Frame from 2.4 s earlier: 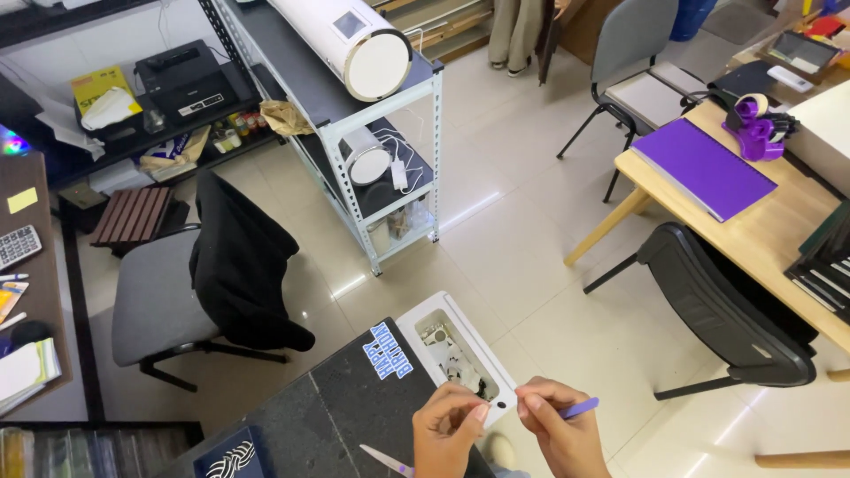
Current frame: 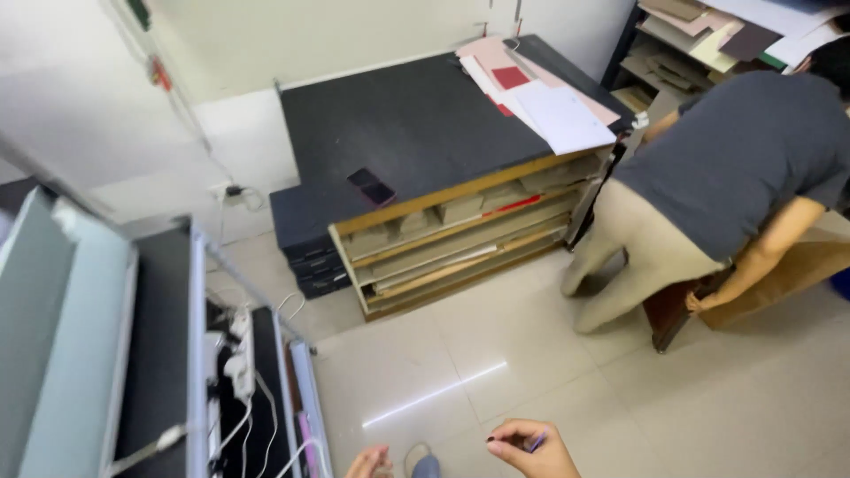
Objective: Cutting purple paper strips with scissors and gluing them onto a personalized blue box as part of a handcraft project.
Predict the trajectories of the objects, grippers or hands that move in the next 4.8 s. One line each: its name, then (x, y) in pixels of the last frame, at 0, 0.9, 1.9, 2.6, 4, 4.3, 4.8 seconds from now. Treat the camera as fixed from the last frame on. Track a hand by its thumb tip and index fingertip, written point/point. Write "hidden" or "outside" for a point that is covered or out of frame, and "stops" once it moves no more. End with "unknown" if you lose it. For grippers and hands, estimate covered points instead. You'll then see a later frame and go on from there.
white cardstock sheet: (521, 101) (521, 101) (502, 40) (525, 130) outside hidden hidden
purple tweezers: (535, 442) (584, 169) (586, 150) (603, 198) outside hidden hidden
tiny black cutout piece: (490, 439) (567, 161) (573, 146) (592, 189) outside hidden hidden
white paper with small printed logos: (563, 117) (563, 117) (559, 100) (562, 87) hidden hidden hidden
left hand: (381, 417)/(387, 416) (506, 111)/(493, 97) (487, 37)/(485, 31) (485, 117)/(488, 116) outside unknown
right hand: (493, 444)/(495, 441) (563, 163)/(565, 166) (568, 145)/(569, 149) (588, 190)/(586, 191) outside unknown

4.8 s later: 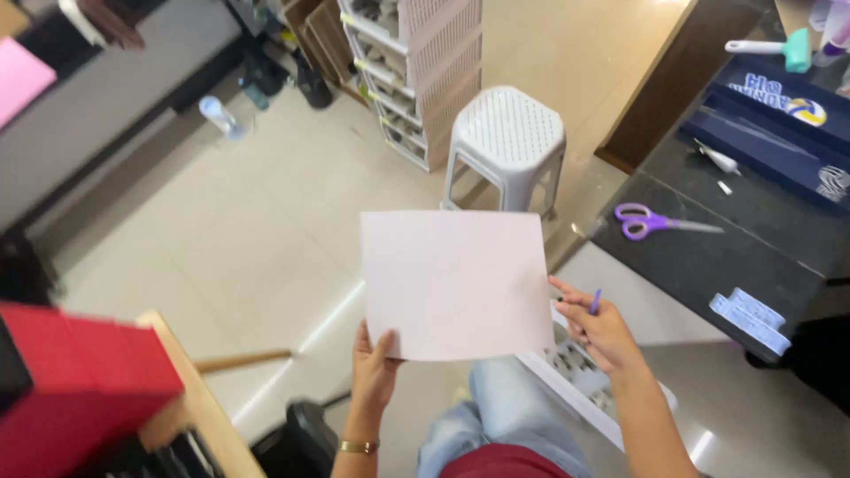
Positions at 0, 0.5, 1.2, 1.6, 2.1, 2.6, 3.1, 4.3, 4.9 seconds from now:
white cardstock sheet: (456, 284) (481, 82) outside outside outside outside stops
purple tweezers: (595, 304) (581, 90) (711, 100) (782, 168) outside outside outside outside outside
tiny black cutout piece: (559, 300) (559, 145) (670, 159) (746, 215) (816, 133) outside outside outside outside
left hand: (391, 335)/(382, 315) (416, 133)/(411, 129) (540, 32)/(544, 30) outside outside unknown
right hand: (560, 310)/(561, 308) (555, 152)/(557, 154) (666, 157)/(663, 158) (741, 213)/(737, 213) (816, 130)/(806, 133) (847, 74)/(844, 81) outside outside outside

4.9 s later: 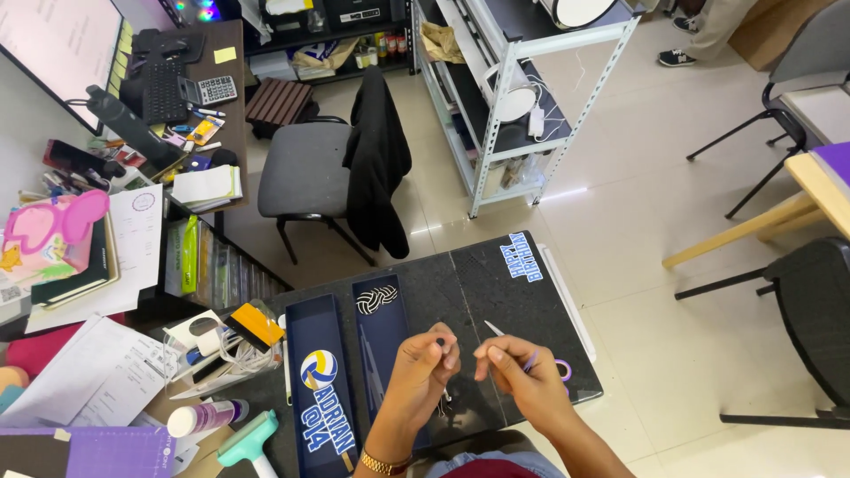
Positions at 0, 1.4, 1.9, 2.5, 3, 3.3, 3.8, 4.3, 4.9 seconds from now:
purple tweezers: (529, 364) (520, 377) (504, 379) (498, 382) (519, 324) (523, 326) (530, 330) stops
tiny black cutout piece: (440, 343) (473, 357) (457, 362) (444, 377) (420, 394) (405, 403) (382, 419) (395, 423) hidden
left hand: (438, 342)/(453, 344) (472, 359)/(475, 355) (458, 365)/(459, 366) (444, 384)/(448, 380) (341, 456)/(343, 452) (338, 472)/(341, 470) (379, 421)/(381, 417) (394, 427)/(395, 419) (358, 421)/(360, 413)
right hand: (490, 351)/(472, 354) (476, 367)/(472, 367) (465, 374)/(462, 375) (476, 380)/(472, 377) (524, 330)/(517, 319) (494, 342)/(490, 330) (389, 437)/(385, 428) (395, 433)/(393, 429) (517, 360)/(521, 352)

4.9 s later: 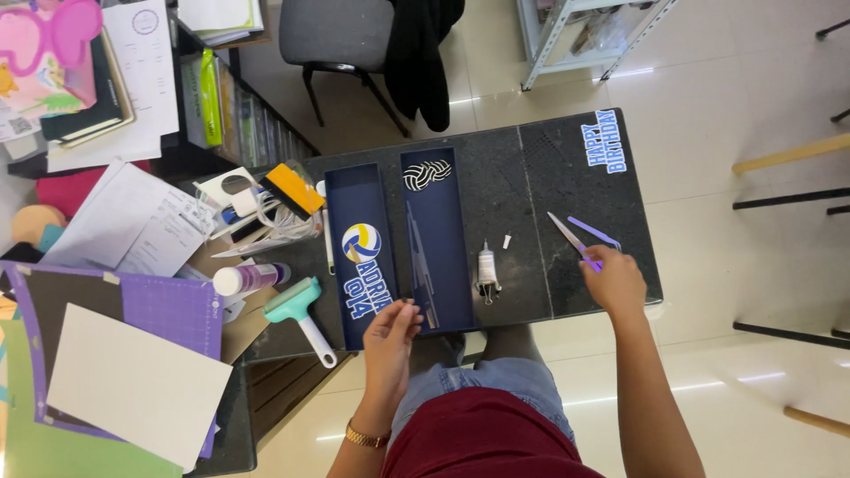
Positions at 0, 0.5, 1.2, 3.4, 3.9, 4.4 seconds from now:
purple-handled scissors: (588, 255) (584, 256) (621, 268) (706, 385) (675, 314) (699, 284)
left hand: (410, 308)/(410, 300) (443, 287)/(438, 273) unknown
right hand: (580, 264)/(585, 256) (604, 281)/(605, 273) (630, 296)/(636, 272) (699, 414)/(711, 411) (655, 322)/(675, 321) (691, 307)/(711, 295)

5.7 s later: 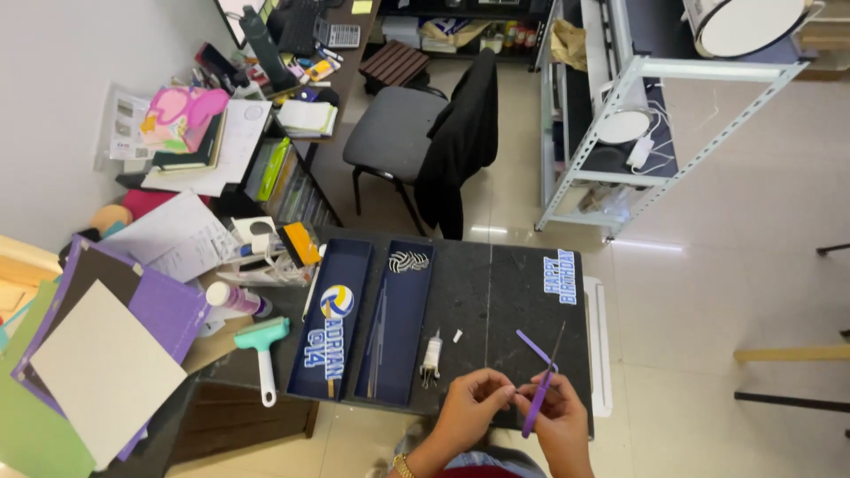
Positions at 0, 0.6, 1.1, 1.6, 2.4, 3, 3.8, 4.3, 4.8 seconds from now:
purple-handled scissors: (545, 380) (537, 379) (557, 363) (572, 376) (519, 364) (512, 368) (497, 401) (578, 438) (597, 454)
tiny black cutout piece: (515, 390) (510, 374) hidden hidden hidden (468, 380) hidden hidden hidden
left hand: (513, 389)/(512, 392) (503, 372)/(506, 372) (504, 365)/(506, 340) (520, 388)/(524, 365) (472, 379)/(474, 373) (466, 387)/(468, 388) (458, 390)/(460, 389) (545, 395)/(547, 400) (597, 401)/(598, 405)
right hand: (514, 397)/(531, 384) (510, 382)/(529, 377) (529, 379)/(549, 366) (552, 388)/(568, 387) (502, 370)/(522, 366) (475, 382)/(493, 370) (477, 430)/(496, 404) (584, 470)/(579, 446) outside/(597, 470)

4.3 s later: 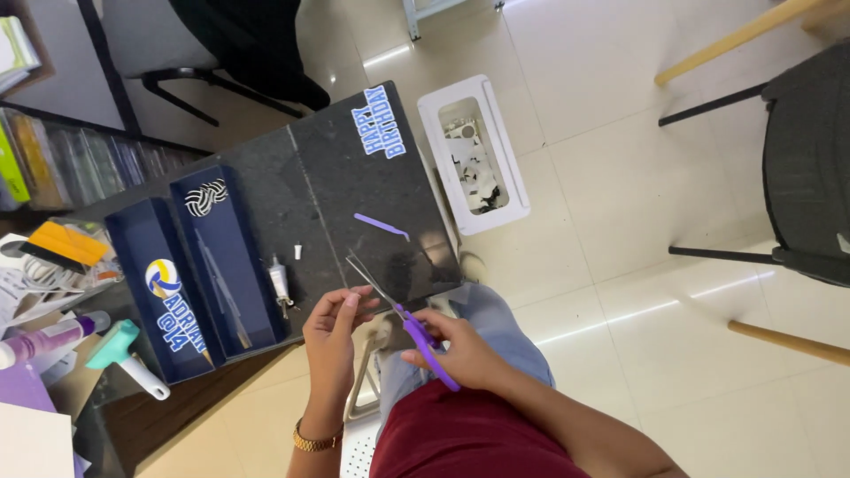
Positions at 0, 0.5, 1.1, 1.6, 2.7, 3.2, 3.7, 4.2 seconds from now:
purple-handled scissors: (404, 316) (436, 315) (422, 324) (400, 342) (406, 337) (370, 263) (301, 281) (301, 281)
tiny black cutout piece: hidden hidden (343, 317) (317, 346) (326, 338) (265, 352) (246, 320) (217, 334)
left hand: (353, 295)/(359, 297) (398, 280)/(404, 281) (341, 319)/(346, 318) (311, 348)/(319, 354) (321, 343)/(325, 339) (268, 356)/(268, 350) (234, 336)/(235, 327) (203, 350)/(189, 322)
right hand: (399, 356)/(402, 326) (441, 362)/(435, 333) (429, 374)/(422, 348) (409, 389)/(403, 370) (414, 376)/(411, 360) (384, 290)/(382, 268) (265, 323)/(257, 310) (236, 332)/(234, 318)

